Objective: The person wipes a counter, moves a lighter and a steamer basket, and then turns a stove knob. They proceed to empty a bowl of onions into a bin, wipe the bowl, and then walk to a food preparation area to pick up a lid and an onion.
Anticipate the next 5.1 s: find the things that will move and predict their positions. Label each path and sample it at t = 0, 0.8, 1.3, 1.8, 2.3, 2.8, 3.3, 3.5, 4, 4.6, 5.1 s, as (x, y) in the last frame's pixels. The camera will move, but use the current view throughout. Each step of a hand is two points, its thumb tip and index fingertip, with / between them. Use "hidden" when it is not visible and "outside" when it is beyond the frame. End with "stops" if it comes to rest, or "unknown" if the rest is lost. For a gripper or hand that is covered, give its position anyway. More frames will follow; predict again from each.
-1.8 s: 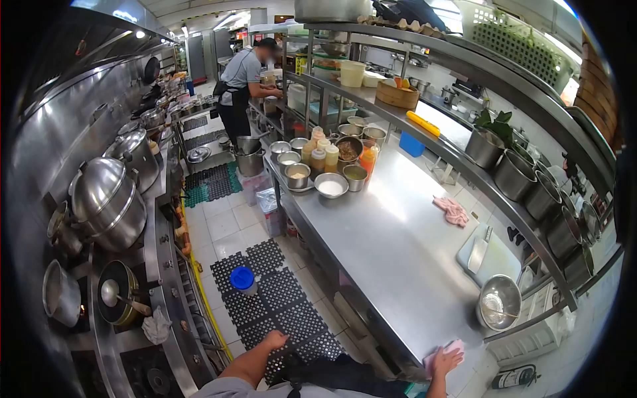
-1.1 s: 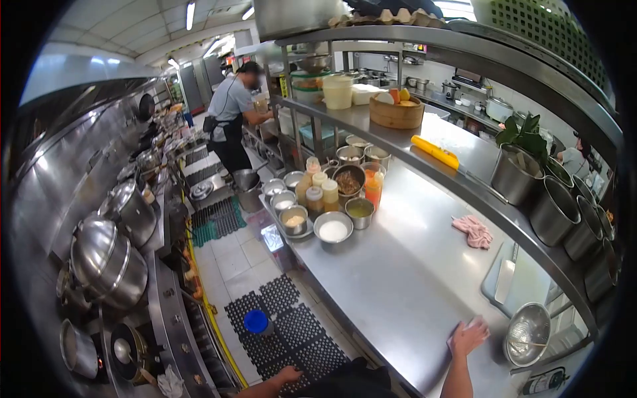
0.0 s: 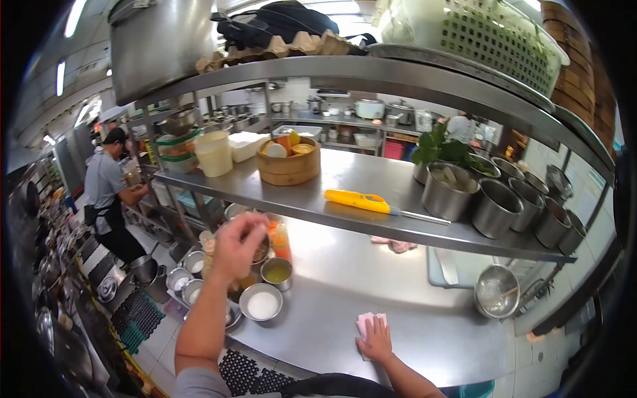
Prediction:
folded pink cloth: (371, 326) (380, 331) (374, 334) (376, 329) (384, 326) (389, 327) (395, 328) (386, 324) (370, 326) (371, 325) (364, 325)
bamboo steamer basket with small cups: (289, 161) (291, 161) (303, 163) (309, 155) (362, 164) (386, 170) stops
left hand: (263, 229)/(265, 222) (289, 171)/(273, 145) (305, 179)/(291, 147) (320, 167)/(301, 138) (365, 173)/(360, 144) (390, 175)/(383, 147) (350, 164)/(345, 152) (348, 174)/(346, 167) (361, 213)/(351, 193) (359, 199)/(355, 188) (361, 195)/(352, 183)

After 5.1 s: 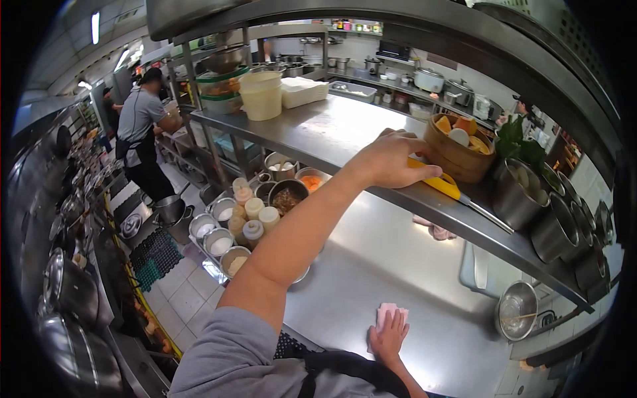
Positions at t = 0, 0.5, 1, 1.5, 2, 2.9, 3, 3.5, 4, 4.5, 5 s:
folded pink cloth: (391, 317) (392, 312) (393, 307) (395, 311) (399, 310) (317, 365) (317, 365) hidden hidden hidden hidden
left hand: (435, 175)/(425, 158) (436, 153)/(420, 151) (433, 147)/(416, 151) (427, 139)/(413, 137) (351, 352)/(345, 350) (253, 386)/(262, 387) (244, 394)/(254, 395) outside outside outside/(323, 397) outside

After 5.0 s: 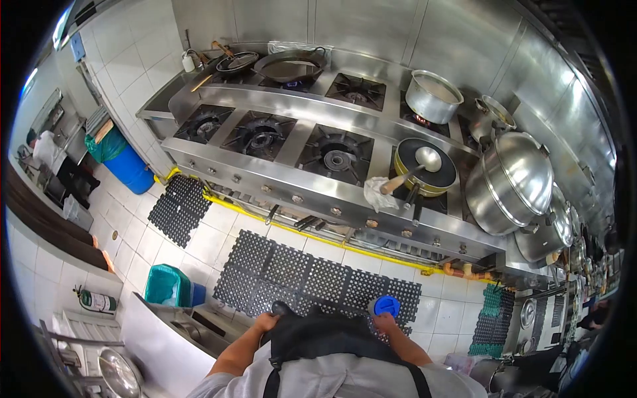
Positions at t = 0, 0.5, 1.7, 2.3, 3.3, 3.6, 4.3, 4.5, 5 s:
grey-white towel: (379, 194) (379, 194) (287, 261) (284, 268) (281, 240) (283, 233) (277, 261) (281, 227) (280, 224)
left hand: (281, 316)/(275, 318) (227, 306)/(227, 309) (289, 264)/(279, 258) (264, 276)/(258, 266) (245, 253)/(235, 248) (237, 235)/(231, 223) (238, 255)/(239, 257) (221, 260)/(226, 250) (219, 232)/(225, 221)
right hand: (373, 315)/(376, 324) (369, 235)/(371, 236) (289, 252)/(289, 247) (304, 266)/(310, 259) (302, 220)/(310, 215) (302, 204)/(305, 200) (309, 230)/(304, 230) (332, 220)/(325, 215) (324, 194)/(318, 187)

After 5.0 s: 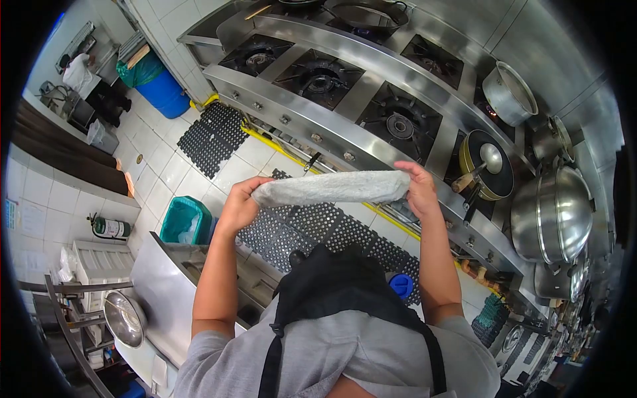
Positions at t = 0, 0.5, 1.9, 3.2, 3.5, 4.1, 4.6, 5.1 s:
grey-white towel: (331, 187) (330, 190) (330, 224) (336, 231) (332, 209) (334, 213) (327, 235) (336, 222)
left hand: (266, 195)/(277, 183) (262, 197)/(267, 187) (321, 221)/(325, 219) (303, 221)/(310, 215) (304, 206)/(311, 191) (313, 206)/(315, 206) (317, 207)/(345, 220) (332, 214)/(328, 209)
right hand: (399, 177)/(395, 166) (396, 181)/(393, 175) (345, 220)/(344, 202) (358, 217)/(352, 211) (359, 200)/(355, 194) (360, 206)/(357, 204) (326, 228)/(324, 223) (354, 217)/(364, 206)

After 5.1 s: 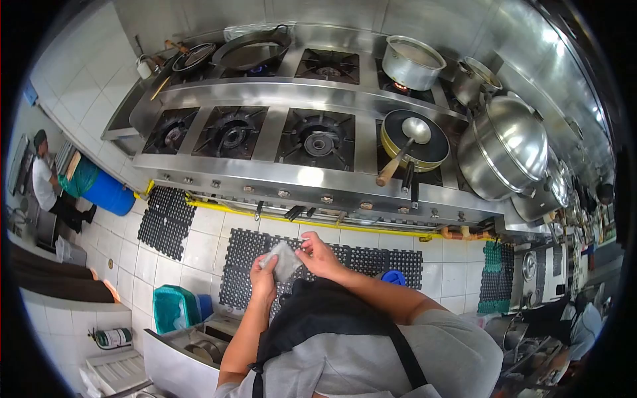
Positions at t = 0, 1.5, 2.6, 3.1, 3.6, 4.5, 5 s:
grey-white towel: (285, 262) (321, 256) (261, 154) (268, 158) (270, 162) (266, 159) (266, 159)
left hand: (278, 257)/(274, 253) (331, 253)/(325, 236) (263, 149)/(258, 152) (277, 161)/(274, 143) (276, 155)/(269, 140) (293, 277)/(292, 280) (304, 283)/(300, 287)
right hand: (298, 251)/(304, 237) (331, 256)/(330, 252) (338, 210)/(336, 215) (331, 219)/(329, 223) (369, 236)/(367, 241) (423, 213)/(436, 207) (399, 206)/(400, 210)

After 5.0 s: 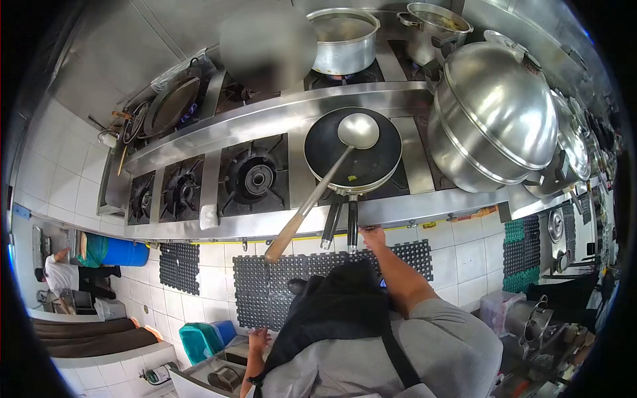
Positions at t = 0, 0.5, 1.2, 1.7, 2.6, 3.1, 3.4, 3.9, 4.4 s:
left hand: (267, 327)/(266, 330) (269, 330)/(269, 331) (268, 327)/(267, 329) (269, 328)/(268, 328) (269, 327)/(269, 329) (259, 347)/(264, 348) (211, 385)/(213, 382) unknown
right hand: (359, 228)/(364, 231) (359, 228)/(364, 231) (359, 230)/(363, 229) (359, 234)/(363, 237) (382, 246)/(387, 257) (297, 272)/(305, 273) (250, 294)/(256, 291) (156, 395)/(154, 393) unknown

